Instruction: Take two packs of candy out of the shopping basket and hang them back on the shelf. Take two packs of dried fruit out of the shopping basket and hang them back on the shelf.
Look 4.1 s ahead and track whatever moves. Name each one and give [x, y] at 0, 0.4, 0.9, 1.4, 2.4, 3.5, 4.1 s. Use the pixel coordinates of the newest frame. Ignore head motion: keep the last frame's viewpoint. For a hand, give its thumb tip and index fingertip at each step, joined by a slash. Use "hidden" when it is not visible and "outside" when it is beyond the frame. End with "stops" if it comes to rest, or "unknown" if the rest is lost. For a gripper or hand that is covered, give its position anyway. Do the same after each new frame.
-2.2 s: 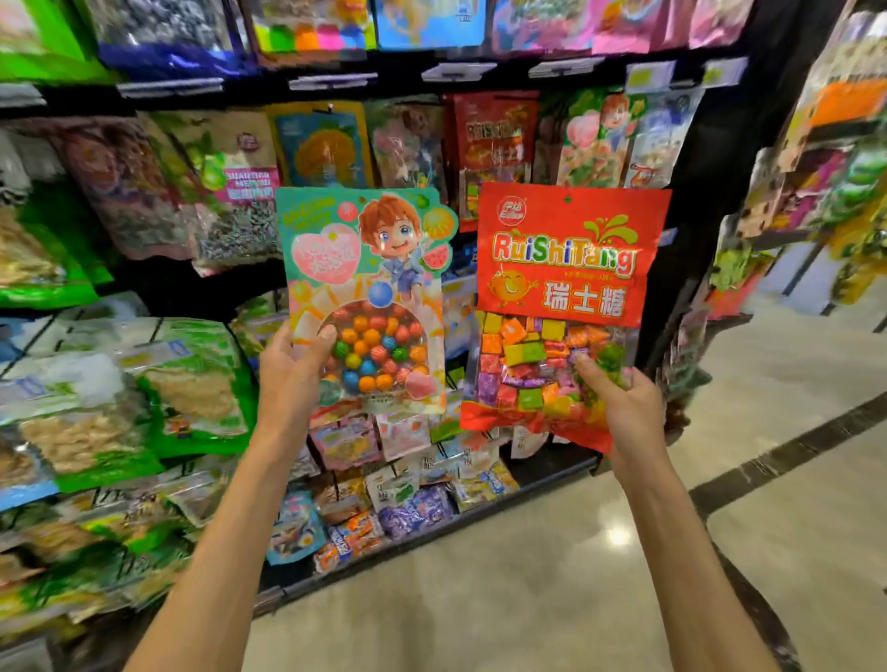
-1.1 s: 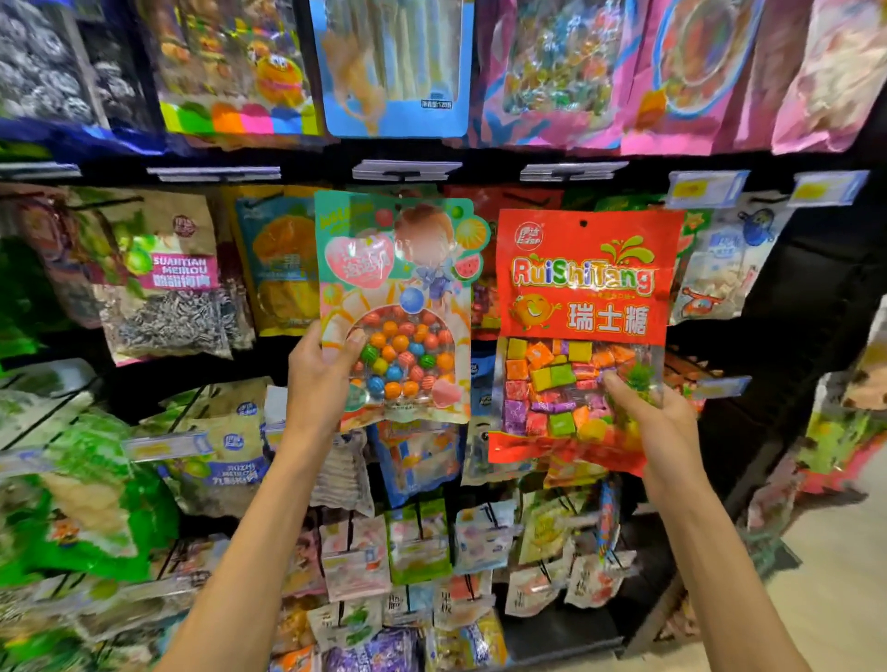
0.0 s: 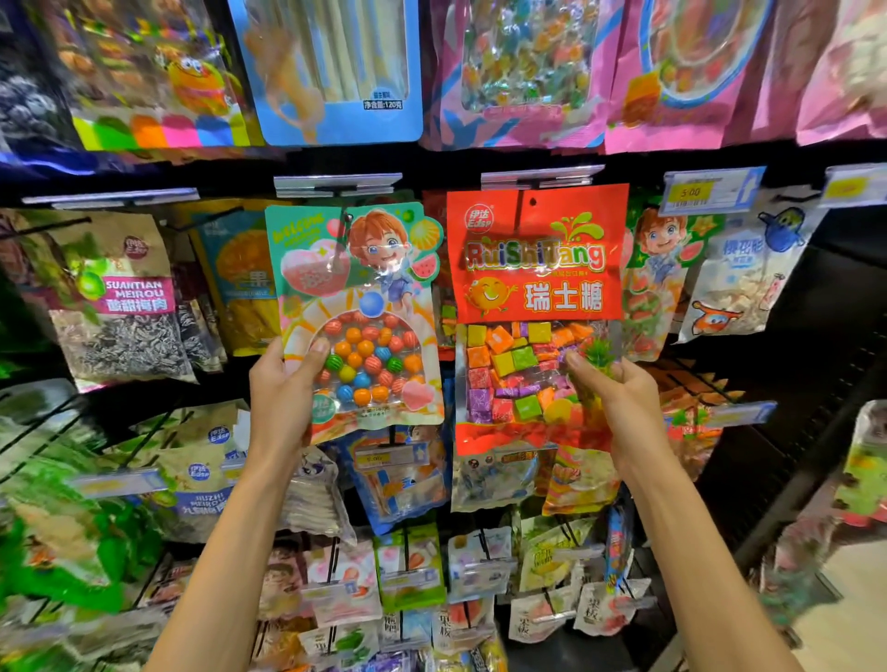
green bag of colorful candy balls: [356, 317] [352, 315] [354, 310] [362, 297] [371, 282] [371, 282] hidden
red RuiShiTang candy bag: [538, 319] [524, 322] [520, 310] [502, 290] [491, 284] hidden hidden
left hand: [323, 336]/[323, 321] [325, 327]/[314, 315] [330, 325]/[322, 318] [343, 299]/[325, 296] [298, 383]/[286, 356] outside unknown
right hand: [572, 344]/[580, 344] [562, 344]/[586, 336] [552, 337]/[563, 334] [522, 313]/[527, 320] [509, 402]/[536, 368] outside outside

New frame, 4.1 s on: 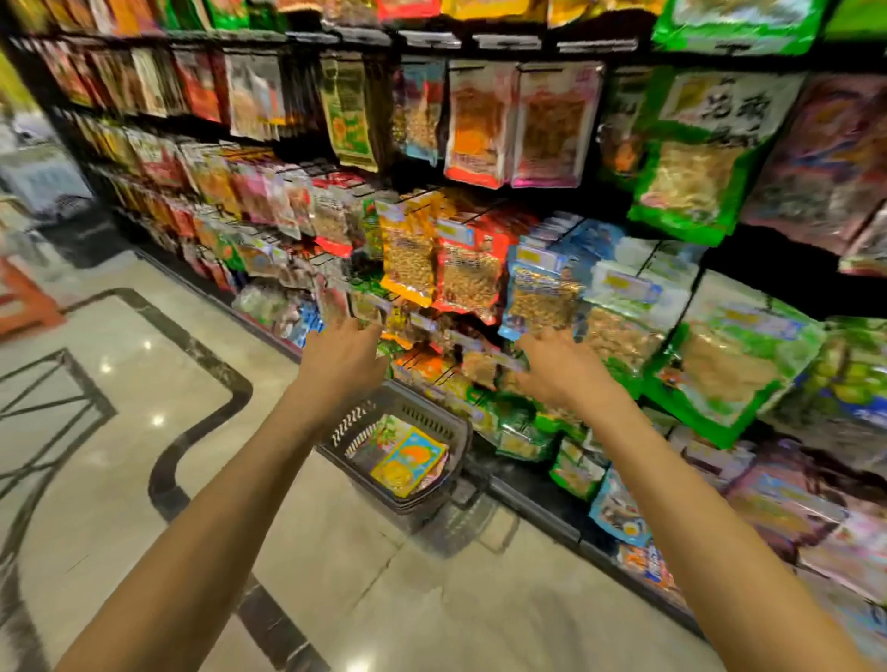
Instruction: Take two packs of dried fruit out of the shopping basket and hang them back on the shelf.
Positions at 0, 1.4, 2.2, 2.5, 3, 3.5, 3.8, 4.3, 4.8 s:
beige and pink dried plum pack: [384, 438] [384, 438] [384, 438] [379, 442] [378, 428] [367, 333] [360, 272] [328, 229] [340, 218]
yellow and blue dried mango pack: [409, 463] [409, 463] [409, 463] [411, 461] [409, 449] [409, 354] [424, 294] [403, 254] [402, 250]
left hand: [383, 350]/[371, 331] [336, 362]/[339, 358] [366, 450]/[363, 441] [373, 449]/[359, 446] [368, 435]/[370, 431] [351, 343]/[353, 340] [338, 282]/[342, 280] [301, 233]/[308, 226] [310, 216]/[321, 211]
right hand: [506, 371]/[519, 345] [376, 392]/[392, 393] [402, 477]/[421, 480] [405, 463]/[415, 469] [402, 447]/[411, 449] [402, 360]/[404, 357] [417, 298]/[418, 289] [394, 257]/[395, 249] [389, 258]/[395, 250]

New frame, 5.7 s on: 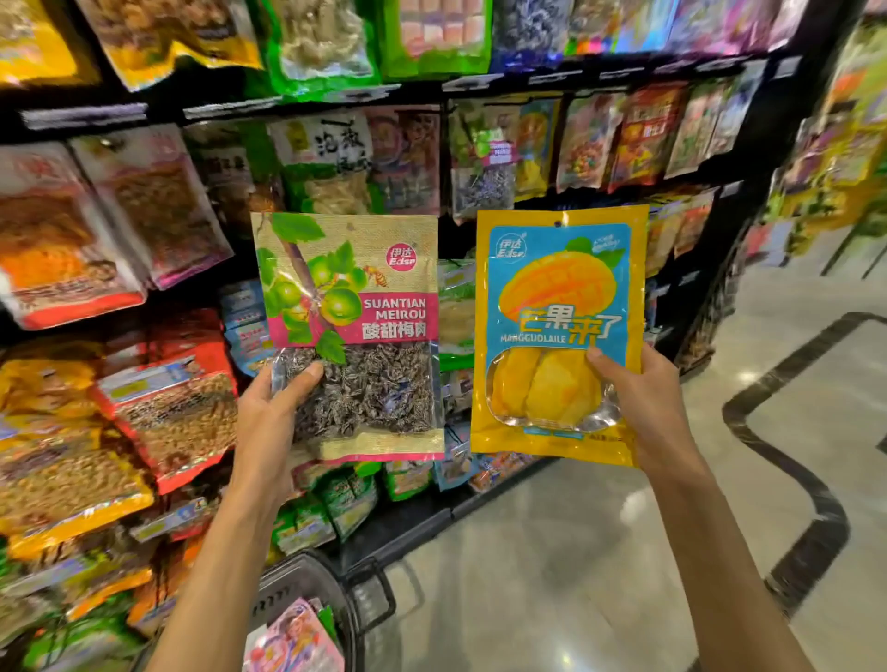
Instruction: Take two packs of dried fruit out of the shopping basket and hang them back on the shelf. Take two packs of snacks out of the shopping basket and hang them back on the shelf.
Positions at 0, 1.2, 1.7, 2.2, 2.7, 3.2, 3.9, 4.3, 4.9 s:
beige and pink dried plum pack: [353, 337] [537, 172] [540, 168] [541, 166] [531, 166] [514, 166] [492, 168] [494, 161] [494, 161]
yellow and blue dried mango pack: [560, 334] [637, 176] [630, 162] [618, 159] [601, 152] [576, 156] [555, 154] [553, 145] [553, 145]
left hand: [323, 368]/[321, 347] [532, 181]/[527, 173] [543, 170]/[522, 166] [542, 168]/[524, 162] [535, 169]/[517, 162] [517, 170]/[497, 170] [495, 178]/[479, 174] [488, 203]/[470, 209] [465, 231]/[439, 216]
right hand: [593, 345]/[595, 331] [662, 174]/[656, 168] [651, 162]/[651, 152] [640, 158]/[640, 150] [625, 151]/[622, 143] [601, 153]/[594, 148] [575, 154]/[569, 156] [581, 186]/[587, 181] [541, 203]/[537, 188]

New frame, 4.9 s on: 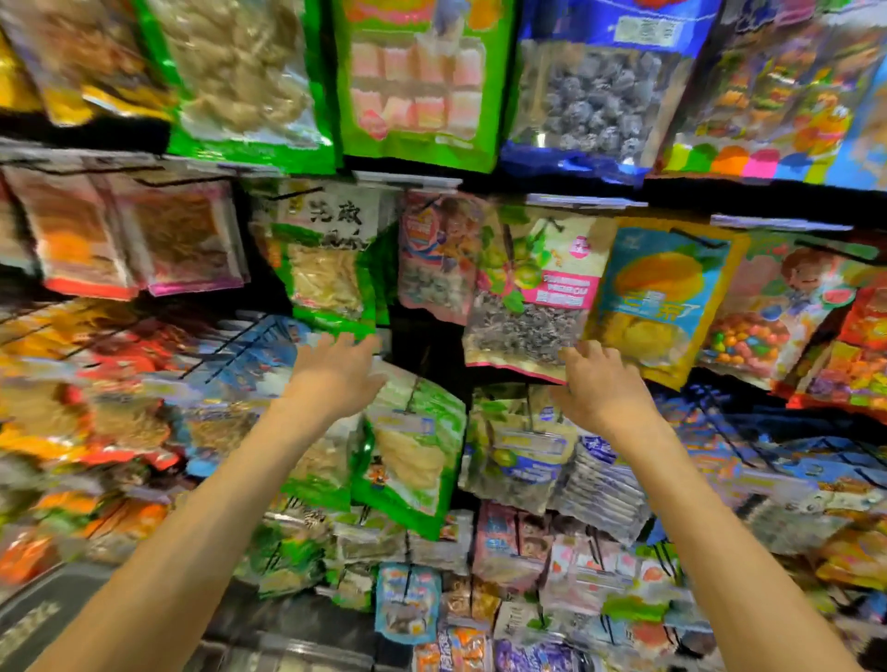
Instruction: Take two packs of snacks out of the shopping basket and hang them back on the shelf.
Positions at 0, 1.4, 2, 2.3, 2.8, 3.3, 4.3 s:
green and white chicken feet snack pack: hidden outside outside outside outside [81, 671] [45, 636]
pink soft candy roll pack: hidden outside outside outside outside outside [100, 658]
left hand: [375, 372]/[365, 337] outside outside outside [5, 664]/[17, 648] outside [18, 656]/[29, 644]
right hand: [534, 384]/[554, 357] outside/[16, 403] outside/[21, 514] outside/[31, 593] outside outside [79, 659]/[97, 659]

